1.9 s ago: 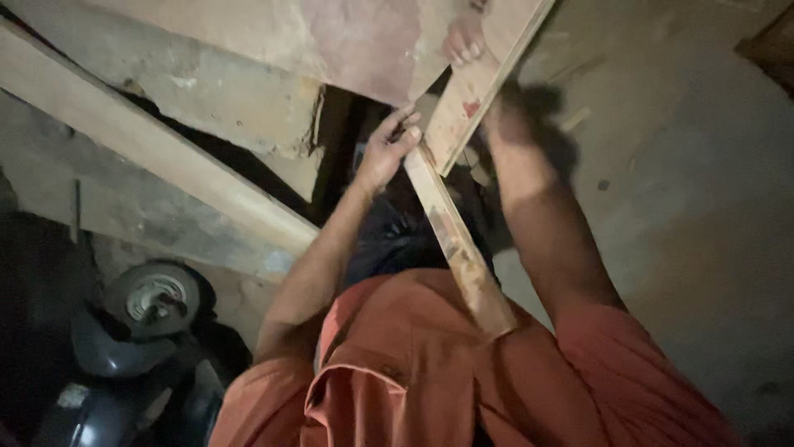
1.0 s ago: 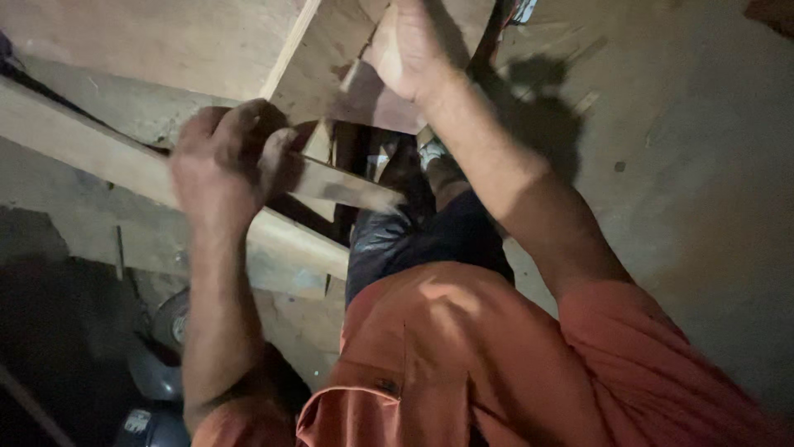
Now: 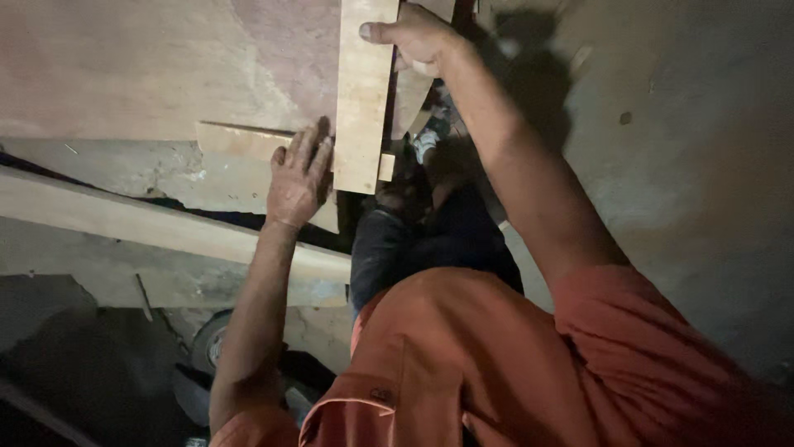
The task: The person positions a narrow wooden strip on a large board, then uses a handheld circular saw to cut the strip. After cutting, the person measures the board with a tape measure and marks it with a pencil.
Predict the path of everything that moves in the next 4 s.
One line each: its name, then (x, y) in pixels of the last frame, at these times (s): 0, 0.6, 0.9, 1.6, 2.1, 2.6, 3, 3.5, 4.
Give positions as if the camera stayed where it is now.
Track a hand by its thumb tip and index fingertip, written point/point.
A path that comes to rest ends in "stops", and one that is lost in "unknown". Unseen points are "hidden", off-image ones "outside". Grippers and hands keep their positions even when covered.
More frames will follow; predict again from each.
wooden T-square guide strip: (362, 93) (360, 111) (357, 111) (356, 111) (357, 109) (362, 105) (361, 108) (356, 96) (353, 109)
left hand: (334, 184)/(329, 137) (311, 157)/(319, 136) (312, 156)/(319, 138) (313, 162)/(318, 143) (321, 170)/(320, 145) (318, 162)/(320, 144) (324, 163)/(321, 141) (326, 167)/(321, 136) (315, 156)/(318, 138)
right hand: (360, 32)/(358, 12) (419, 50)/(447, 27) (387, 53)/(431, 18) (376, 63)/(427, 19) (377, 62)/(430, 15) (388, 66)/(443, 12) (385, 62)/(442, 19) (378, 57)/(441, 10) (373, 71)/(420, 31)

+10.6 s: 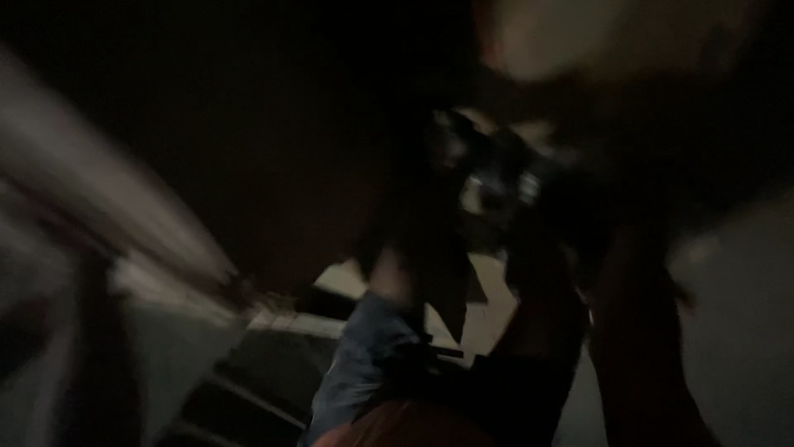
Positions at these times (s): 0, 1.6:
right hand: (656, 97)/(649, 90) (630, 127)/(608, 81)

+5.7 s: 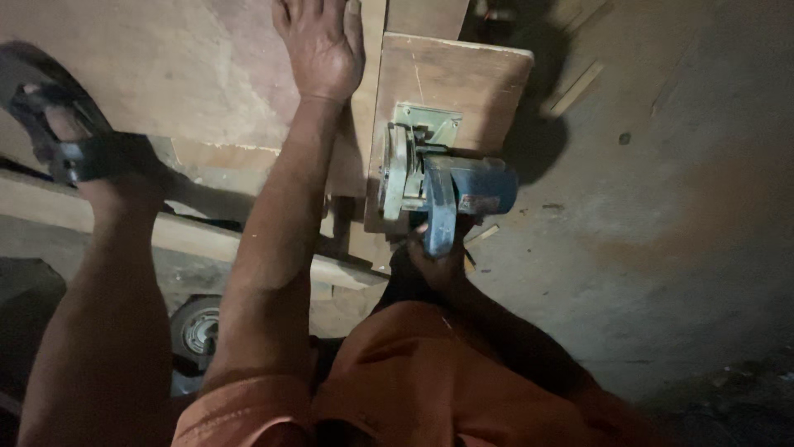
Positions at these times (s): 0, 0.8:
wooden T-square guide strip: (366, 93) (369, 53)
blue handheld circular saw: (444, 168) (462, 98)
right hand: (415, 242)/(422, 230) (439, 167)/(446, 149)

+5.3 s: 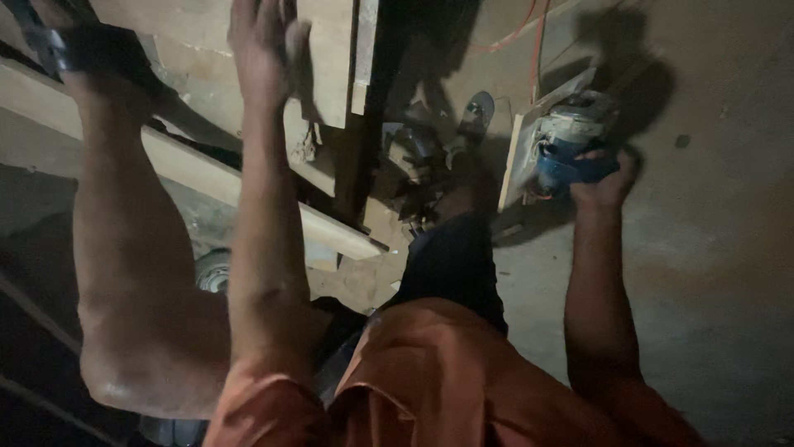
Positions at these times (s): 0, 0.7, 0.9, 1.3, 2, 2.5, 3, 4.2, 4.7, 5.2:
wooden T-square guide strip: hidden (323, 14) outside outside (316, 36) outside outside hidden hidden hidden
blue handheld circular saw: (564, 143) (556, 148) (560, 151) (568, 165) (577, 180) (579, 181) (581, 184) (603, 105) hidden hidden
right hand: (622, 137)/(608, 141) (623, 139)/(600, 129) (624, 142)/(601, 136) (635, 147)/(613, 145) (636, 159)/(614, 153) (643, 163)/(621, 153) (646, 161)/(621, 150) (643, 102)/(637, 92) unknown

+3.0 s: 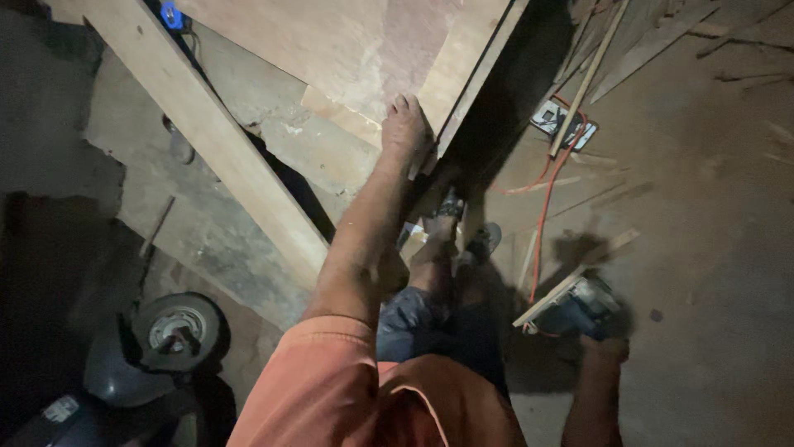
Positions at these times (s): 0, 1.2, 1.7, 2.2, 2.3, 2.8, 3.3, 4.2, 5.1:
wooden T-square guide strip: (454, 65) hidden hidden hidden (422, 48) (472, 31) outside (164, 140) (186, 179)
blue handheld circular saw: (577, 304) (595, 253) hidden hidden hidden hidden hidden hidden hidden
right hand: (631, 297)/(611, 282) (627, 260)/(622, 251) unknown

